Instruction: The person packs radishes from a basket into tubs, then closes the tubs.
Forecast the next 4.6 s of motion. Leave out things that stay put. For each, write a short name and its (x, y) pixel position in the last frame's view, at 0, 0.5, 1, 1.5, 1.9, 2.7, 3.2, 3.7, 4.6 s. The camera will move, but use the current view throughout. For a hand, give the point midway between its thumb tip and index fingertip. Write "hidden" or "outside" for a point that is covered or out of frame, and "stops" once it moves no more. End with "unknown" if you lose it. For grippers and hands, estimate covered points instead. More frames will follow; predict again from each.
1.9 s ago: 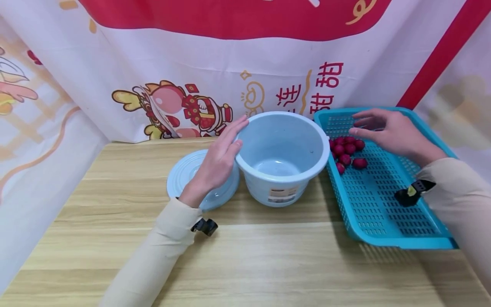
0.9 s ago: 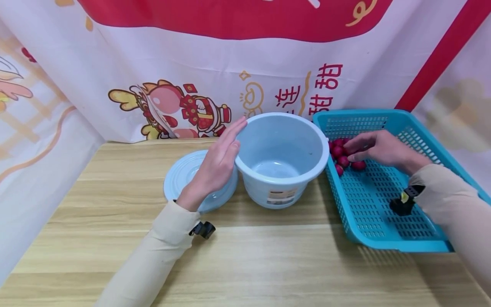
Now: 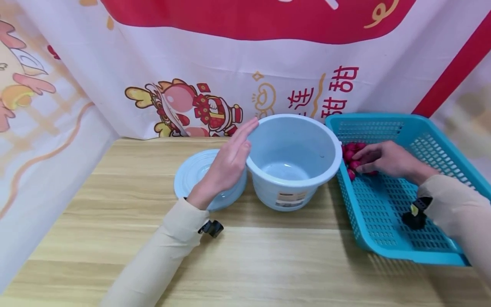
red radish: (355, 165) (355, 164) (361, 146) (356, 126) (345, 113) (313, 122) (307, 130) stops
right hand: (351, 164) (351, 162) (355, 143) (352, 123) (340, 109) (308, 118) (304, 127) stops

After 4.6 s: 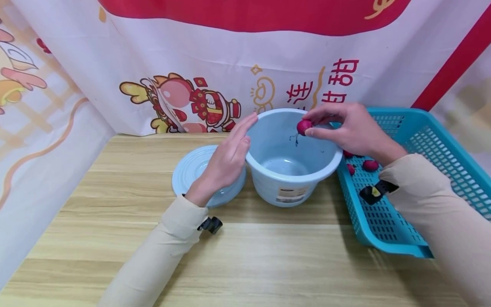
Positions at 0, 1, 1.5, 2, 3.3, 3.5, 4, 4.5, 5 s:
red radish: (304, 127) (306, 158) (307, 174) hidden hidden hidden hidden hidden hidden
red radish: (371, 165) (371, 165) (371, 165) (371, 165) (371, 165) (371, 165) (369, 164) (369, 162) (369, 145)
right hand: (302, 125) (302, 125) (303, 124) (332, 115) (367, 146) (367, 152) (364, 161) (363, 159) (364, 143)

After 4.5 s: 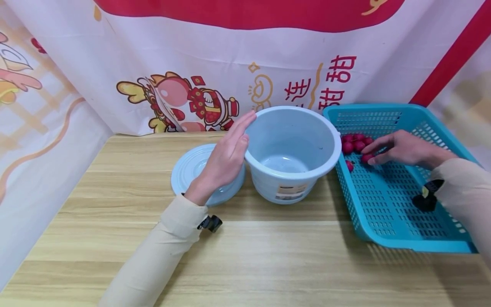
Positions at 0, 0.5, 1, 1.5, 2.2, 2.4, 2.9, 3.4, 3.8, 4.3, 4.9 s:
red radish: (367, 159) (367, 141) (361, 129) (346, 113) (324, 111) (319, 114) (307, 119) (304, 125) (304, 127) (304, 129) (302, 150)
right hand: (361, 156) (362, 140) (355, 126) (342, 111) (321, 111) (315, 112) (304, 118) (302, 123) (302, 125) (303, 128) unknown

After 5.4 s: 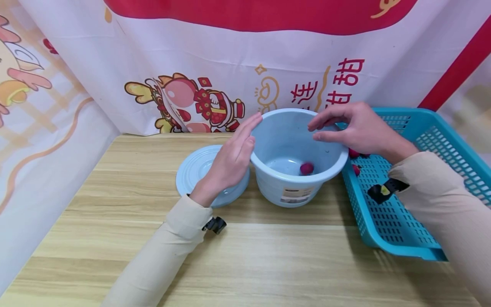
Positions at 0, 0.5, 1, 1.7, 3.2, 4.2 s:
right hand: (308, 131) (309, 131) (320, 123) (355, 128) (353, 166) (349, 167)

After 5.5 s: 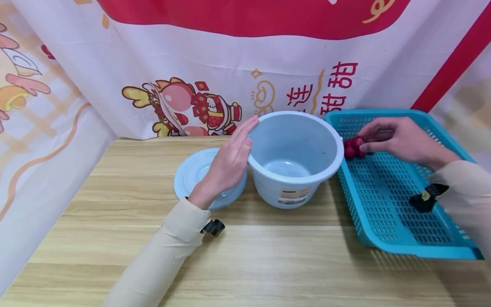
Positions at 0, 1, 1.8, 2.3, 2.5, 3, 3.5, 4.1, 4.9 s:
red radish: (357, 143) (348, 122) (325, 114) (312, 123) (310, 127) (309, 126) (309, 127) (308, 129) (298, 175)
right hand: (354, 142) (350, 121) (328, 112) (313, 119) (311, 123) stops

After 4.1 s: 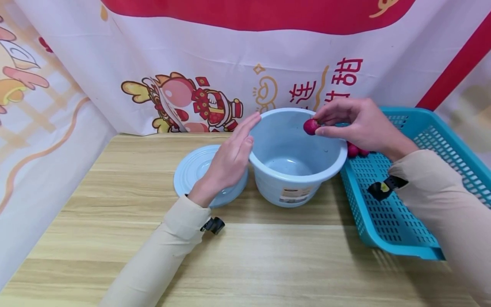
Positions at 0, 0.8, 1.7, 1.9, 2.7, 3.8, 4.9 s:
red radish: (311, 127) (300, 173) hidden hidden hidden hidden hidden
right hand: (312, 123) (312, 123) (353, 108) (364, 110) (371, 127) (370, 142) (371, 137)

